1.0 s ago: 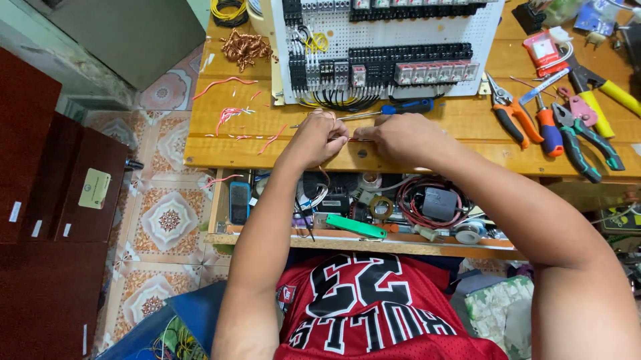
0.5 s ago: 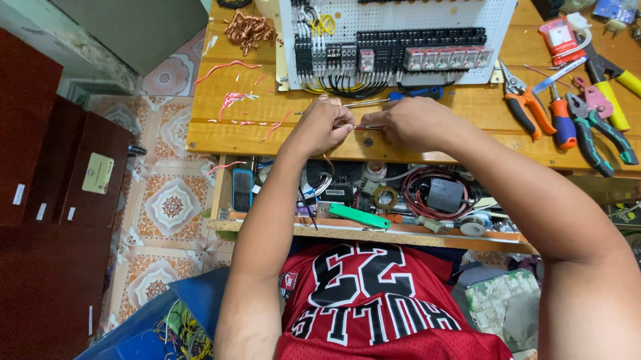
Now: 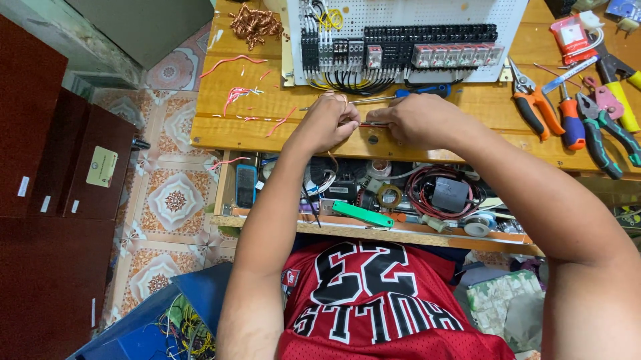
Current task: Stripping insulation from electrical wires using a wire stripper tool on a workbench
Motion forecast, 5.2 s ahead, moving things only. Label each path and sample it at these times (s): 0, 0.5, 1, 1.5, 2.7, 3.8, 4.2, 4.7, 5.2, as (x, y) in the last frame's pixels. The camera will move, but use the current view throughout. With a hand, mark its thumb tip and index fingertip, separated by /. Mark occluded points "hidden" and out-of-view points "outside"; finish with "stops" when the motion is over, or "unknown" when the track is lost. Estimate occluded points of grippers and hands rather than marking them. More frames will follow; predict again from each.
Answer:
thin red electrical wire: (361, 124) (361, 123) (360, 124) (360, 124) (361, 124) (363, 125) (365, 123) (374, 124) (376, 124)
silver utility knife: (380, 125) (380, 124) hidden hidden (385, 126) hidden hidden (476, 121) (477, 122)
left hand: (355, 127)/(354, 124) (356, 125)/(356, 123) (357, 126)/(356, 125) (357, 126)/(355, 124) (357, 126)/(355, 124) (357, 126)/(356, 124) (358, 124)/(356, 121) (376, 126)/(375, 125) (371, 124)/(371, 127)
right hand: (393, 127)/(372, 119) (391, 128)/(372, 121) (375, 127)/(383, 120) (376, 123)/(390, 120) (392, 128)/(393, 119) (403, 130)/(384, 122) (408, 127)/(387, 123) (402, 133)/(396, 128) (409, 129)/(391, 124)

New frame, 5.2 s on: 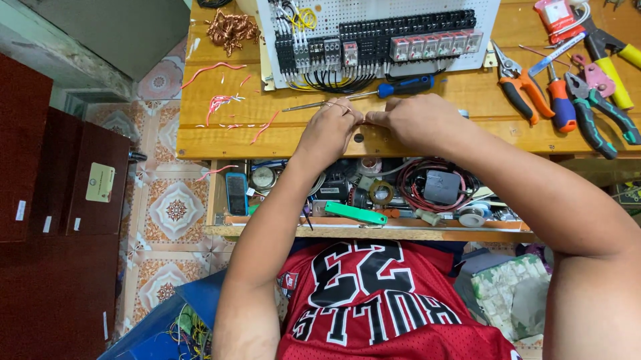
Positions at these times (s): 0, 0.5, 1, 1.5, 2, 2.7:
silver utility knife: (462, 114) (463, 112) (382, 114) (383, 113) (461, 108) (463, 107)
left hand: (356, 123)/(357, 125) (355, 118)/(355, 118) (357, 108)/(357, 108) (361, 109)/(356, 112) (358, 102)/(356, 107) (355, 108)/(354, 110)
right hand: (393, 126)/(376, 122) (392, 126)/(373, 121) (395, 114)/(375, 109) stops

